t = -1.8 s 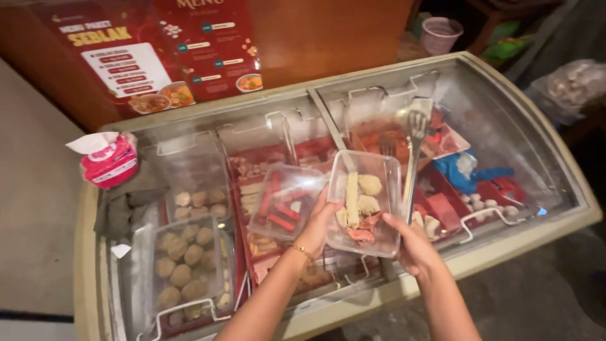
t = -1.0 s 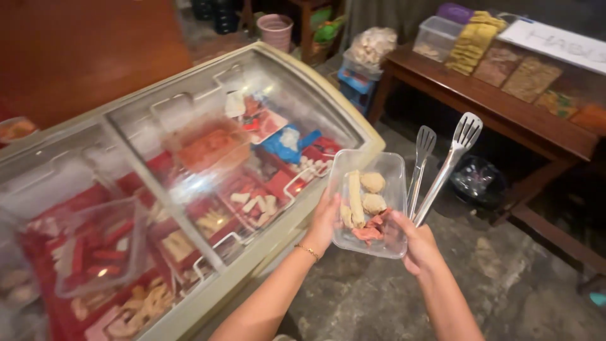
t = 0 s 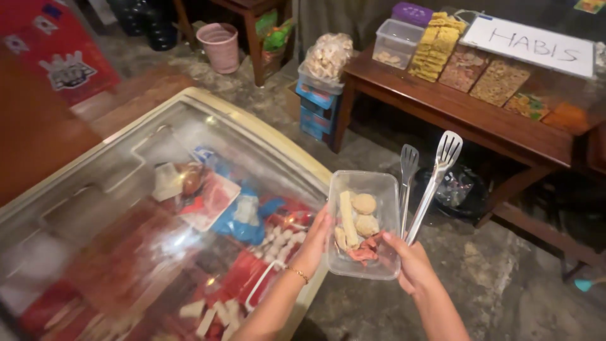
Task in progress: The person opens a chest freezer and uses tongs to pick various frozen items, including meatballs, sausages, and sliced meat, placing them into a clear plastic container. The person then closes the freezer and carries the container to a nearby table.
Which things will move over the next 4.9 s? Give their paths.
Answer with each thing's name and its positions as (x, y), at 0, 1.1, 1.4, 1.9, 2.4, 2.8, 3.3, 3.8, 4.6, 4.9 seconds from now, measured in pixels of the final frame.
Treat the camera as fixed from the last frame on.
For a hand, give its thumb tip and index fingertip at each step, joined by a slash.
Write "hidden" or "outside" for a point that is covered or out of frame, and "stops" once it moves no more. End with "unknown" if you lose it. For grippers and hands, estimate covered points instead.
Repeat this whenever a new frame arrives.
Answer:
clear plastic food container: (363, 224) (222, 171) (212, 167) (224, 160) (205, 171) (206, 162) (196, 175) (154, 194) (120, 222) (122, 241)
metal tongs: (424, 191) (235, 119) (220, 119) (225, 113) (201, 126) (216, 88) (220, 96) (181, 105) (98, 145) (46, 180)
sliding glass freezer lid: (161, 227) (161, 227) (161, 227) (161, 227) (161, 227) (161, 227) (194, 195) (169, 218) (85, 275) (66, 295)
left hand: (327, 216)/(332, 203) (202, 188)/(198, 180) (192, 184)/(184, 183) (209, 173)/(198, 168) (196, 192)/(188, 190) (200, 179)/(186, 182) (195, 194)/(180, 195) (152, 217)/(140, 218) (123, 248)/(102, 253) (126, 269)/(104, 277)
right hand: (387, 235)/(378, 235) (242, 159)/(241, 170) (231, 157)/(231, 168) (241, 147)/(239, 157) (221, 144)/(222, 157) (232, 125)/(230, 128) (236, 128)/(234, 133) (209, 142)/(209, 146) (132, 194)/(139, 198) (100, 221)/(116, 221)

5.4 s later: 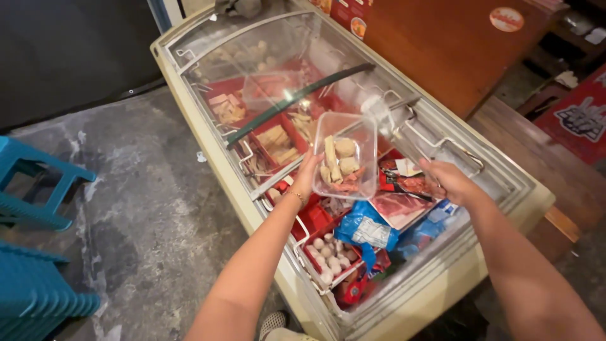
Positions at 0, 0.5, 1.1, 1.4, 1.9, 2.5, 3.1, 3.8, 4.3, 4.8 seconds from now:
clear plastic food container: (345, 155) (315, 189) (306, 187) (307, 185) (312, 188) (310, 185) (334, 180) (313, 154) (293, 144) (302, 148)
metal tongs: (402, 135) (379, 186) (344, 193) (345, 198) (352, 188) (398, 162) (381, 157) (342, 118) (309, 97) (341, 113)
sliding glass freezer lid: (294, 99) (294, 99) (294, 99) (294, 99) (294, 99) (294, 99) (294, 99) (325, 116) (314, 91) (332, 118)
pink meat slices: hidden hidden hidden hidden hidden (363, 161) (319, 166) (297, 144) (278, 135) (292, 136)
left hand: (320, 156)/(317, 143) (294, 186)/(295, 169) (291, 189)/(280, 164) (290, 187)/(281, 160) (293, 190)/(285, 163) (293, 183)/(288, 168) (311, 175)/(317, 173) (287, 158)/(290, 148) (267, 148)/(269, 138) (276, 148)/(282, 141)
right hand: (423, 160)/(428, 176) (406, 195)/(401, 187) (362, 189)/(364, 191) (361, 193)/(363, 194) (373, 194)/(375, 186) (431, 172)/(432, 172) (420, 173)/(415, 178) (353, 158)/(362, 150) (328, 133)/(342, 120) (352, 150)/(367, 144)

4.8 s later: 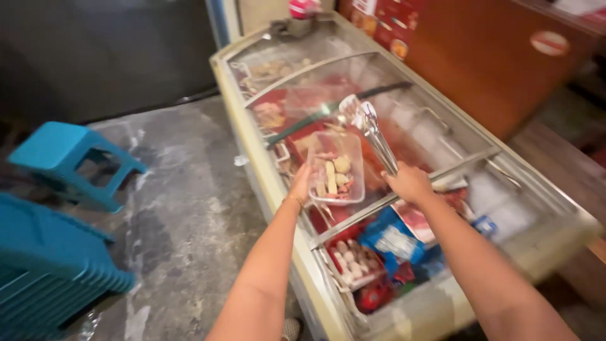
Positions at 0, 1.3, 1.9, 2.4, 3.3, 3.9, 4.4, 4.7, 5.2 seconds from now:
clear plastic food container: (335, 168) (434, 189) (471, 209) (553, 308) hidden hidden hidden hidden hidden
metal tongs: (375, 137) (486, 163) (565, 188) outside hidden hidden hidden hidden hidden
sliding glass freezer lid: (365, 137) (400, 181) stops
pink meat slices: (327, 155) (432, 172) (479, 192) (566, 293) hidden hidden hidden hidden hidden
left hand: (311, 164)/(317, 159) (413, 169)/(420, 173) (458, 175)/(468, 181) (538, 262)/(551, 276) unknown
right hand: (383, 172)/(398, 169) (469, 206)/(470, 210) (508, 217)/(511, 225) outside unknown

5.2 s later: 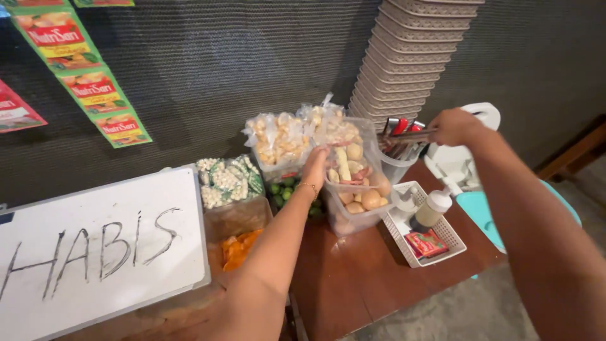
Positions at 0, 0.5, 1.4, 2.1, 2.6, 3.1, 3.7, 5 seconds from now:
clear plastic food container: (350, 157) (262, 141) outside outside outside outside outside hidden
metal tongs: (407, 137) (287, 96) outside outside outside outside outside hidden
pink meat slices: (336, 144) (245, 132) outside outside outside outside outside hidden
left hand: (326, 150)/(330, 146) (230, 143)/(236, 138) outside outside outside outside unknown
right hand: (434, 138)/(432, 135) (317, 129)/(319, 138) outside outside outside outside outside unknown

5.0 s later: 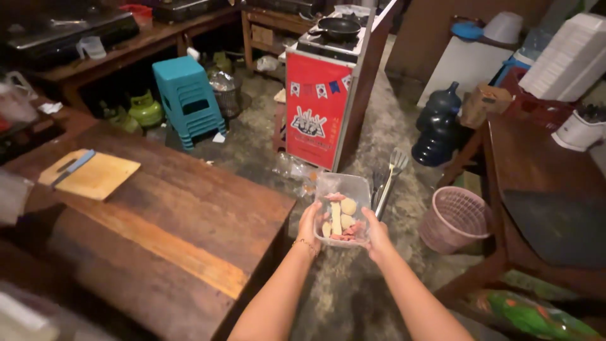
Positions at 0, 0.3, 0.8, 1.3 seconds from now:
clear plastic food container: (342, 209) (334, 172) (344, 140) (319, 127)
metal tongs: (387, 188) (372, 149) (375, 122) (352, 110)
pink meat slices: (335, 197) (327, 161) (339, 131) (312, 121)
left hand: (319, 204)/(320, 202) (313, 168)/(315, 165) (326, 134)/(332, 134) (301, 119)/(310, 119)
right hand: (365, 208)/(357, 219) (354, 169)/(347, 182) (361, 140)/(356, 151) (334, 124)/(330, 137)

